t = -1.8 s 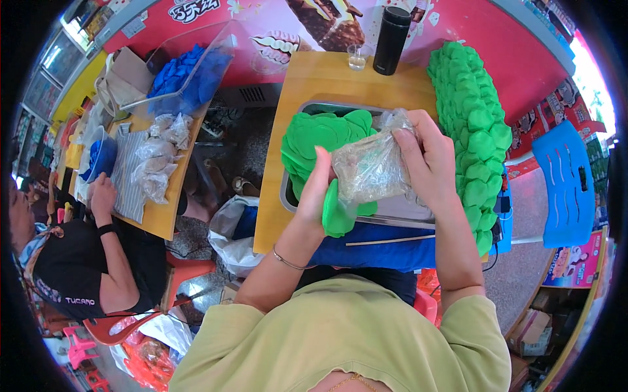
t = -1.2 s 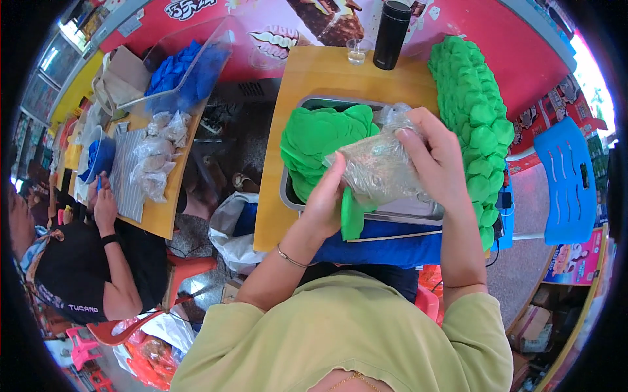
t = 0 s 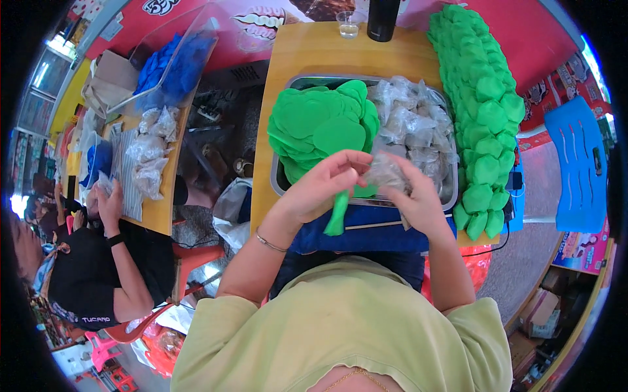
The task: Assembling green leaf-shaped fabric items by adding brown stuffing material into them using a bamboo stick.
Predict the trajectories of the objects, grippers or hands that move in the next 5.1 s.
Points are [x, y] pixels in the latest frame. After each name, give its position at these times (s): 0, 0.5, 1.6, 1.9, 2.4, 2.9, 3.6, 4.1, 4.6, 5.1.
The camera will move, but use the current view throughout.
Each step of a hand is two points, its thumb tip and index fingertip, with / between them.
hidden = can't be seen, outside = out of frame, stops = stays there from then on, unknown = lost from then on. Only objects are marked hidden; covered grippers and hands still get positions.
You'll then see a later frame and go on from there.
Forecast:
green leaf-shaped fabric pouch: [339, 211] [353, 183] [356, 183] [361, 185] [358, 187] hidden hidden [359, 187] [355, 186] [354, 182]
clear plastic packet of brown stuffing: [387, 176] [404, 199] [395, 180] [395, 182] [391, 191] [398, 190] [392, 187] [395, 189] [393, 196] [386, 192]
left hand: [360, 167]/[373, 163] [343, 162]/[355, 154] [364, 180]/[358, 166] [373, 183]/[373, 176] [370, 179]/[372, 173] unknown
right hand: [387, 188]/[388, 152] [409, 192]/[393, 164] [389, 184]/[404, 150] [390, 184]/[404, 152] [386, 195]/[391, 179] [391, 186]/[397, 176] [385, 193]/[387, 185] [385, 192]/[391, 177] [383, 190]/[384, 180] [384, 195]/[383, 178]

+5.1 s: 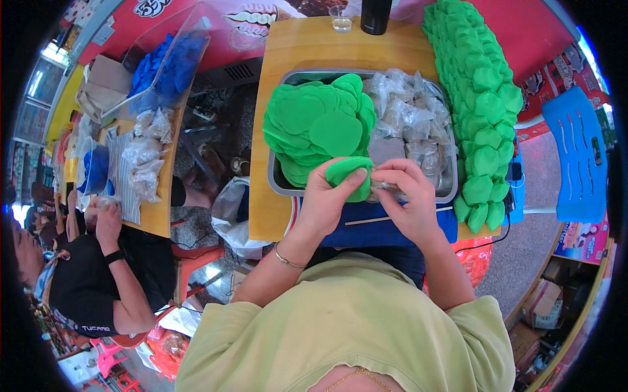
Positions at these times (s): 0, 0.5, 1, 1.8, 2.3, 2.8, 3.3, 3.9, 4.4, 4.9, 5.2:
green leaf-shaped fabric pouch: [351, 177] [352, 180] [355, 181] [361, 188] [353, 185] [357, 187] [363, 192] stops
clear plastic packet of brown stuffing: [385, 186] [387, 184] [389, 192] [394, 196] [391, 191] [393, 192] [392, 181] [392, 179] [396, 180] [395, 193] [392, 186]
left hand: [366, 170]/[367, 162] [370, 179]/[365, 166] [370, 182]/[366, 164] [379, 195]/[373, 173] [367, 187]/[365, 168] [363, 184]/[364, 169] [367, 178]/[368, 173] [365, 176]/[367, 170] [367, 174]/[372, 168] [361, 173]/[367, 169] [366, 174]/[374, 166]
right hand: [382, 189]/[381, 172] [386, 183]/[389, 165] [383, 192]/[386, 179] [385, 197]/[385, 185] [384, 197]/[389, 181] [384, 192]/[388, 181] [384, 188]/[394, 162] [392, 177]/[391, 154] [393, 182]/[393, 157] [392, 189]/[390, 179] [389, 185]/[388, 176]

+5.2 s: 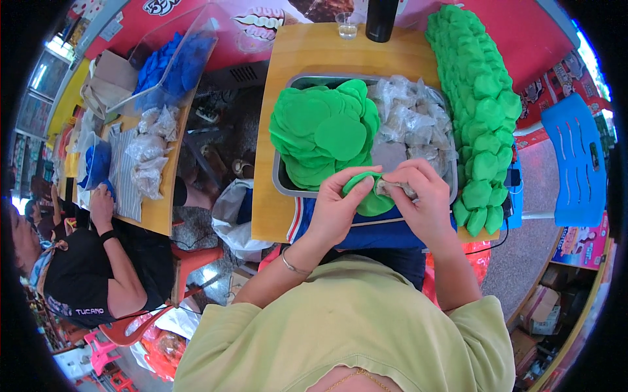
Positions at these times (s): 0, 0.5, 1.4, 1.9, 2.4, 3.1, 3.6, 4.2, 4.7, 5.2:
green leaf-shaped fabric pouch: [368, 193] [364, 190] [362, 187] [364, 184] [364, 187] [362, 190] [364, 193] [370, 206] [360, 222] [359, 218]
clear plastic packet of brown stuffing: [394, 188] [397, 192] [390, 188] [393, 184] [397, 190] [390, 183] [392, 195] [388, 216] [377, 221] [374, 221]
left hand: [370, 176]/[378, 169] [371, 173]/[380, 166] [366, 173]/[366, 170] [368, 173]/[367, 165] [379, 194]/[377, 181] [375, 190]/[375, 174] [367, 194]/[366, 171] [361, 222]/[363, 216] [352, 228]/[358, 219] [351, 227]/[355, 222]
right hand: [391, 187]/[392, 178] [388, 188]/[393, 181] [383, 182]/[393, 170] [384, 181]/[387, 172] [383, 185]/[390, 179] [382, 188]/[385, 169] [382, 199]/[384, 181] [385, 214]/[387, 207] [376, 227]/[378, 211] [376, 226]/[378, 217]

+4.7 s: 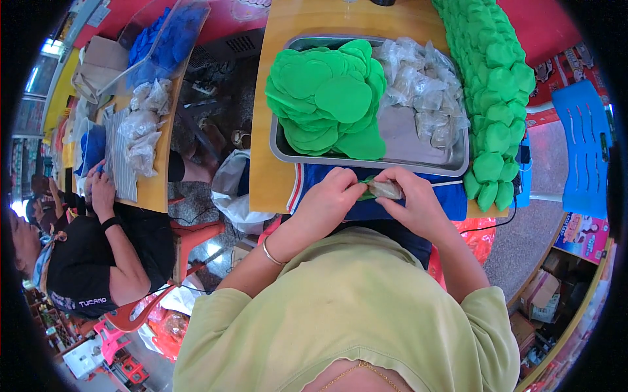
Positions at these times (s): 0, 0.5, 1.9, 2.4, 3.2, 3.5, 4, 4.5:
green leaf-shaped fabric pouch: [366, 190] [365, 186] [355, 187] [358, 189] [379, 183] [381, 179] [395, 174] [387, 194]
clear plastic packet of brown stuffing: [385, 189] [381, 190] [365, 190] [375, 186] [393, 180] [397, 169] [391, 173] hidden
left hand: [357, 196]/[364, 186] [356, 195]/[360, 190] [350, 196]/[354, 187] [352, 194]/[350, 187] [392, 181]/[372, 178] [382, 173]/[377, 168] [370, 186]/[374, 172] [378, 212]/[376, 196]
right hand: [383, 195]/[386, 178] [383, 195]/[385, 185] [375, 193]/[375, 184] [373, 195]/[372, 188] [397, 177]/[394, 159] [403, 173]/[397, 154] [410, 174]/[409, 159] [402, 184]/[403, 169]

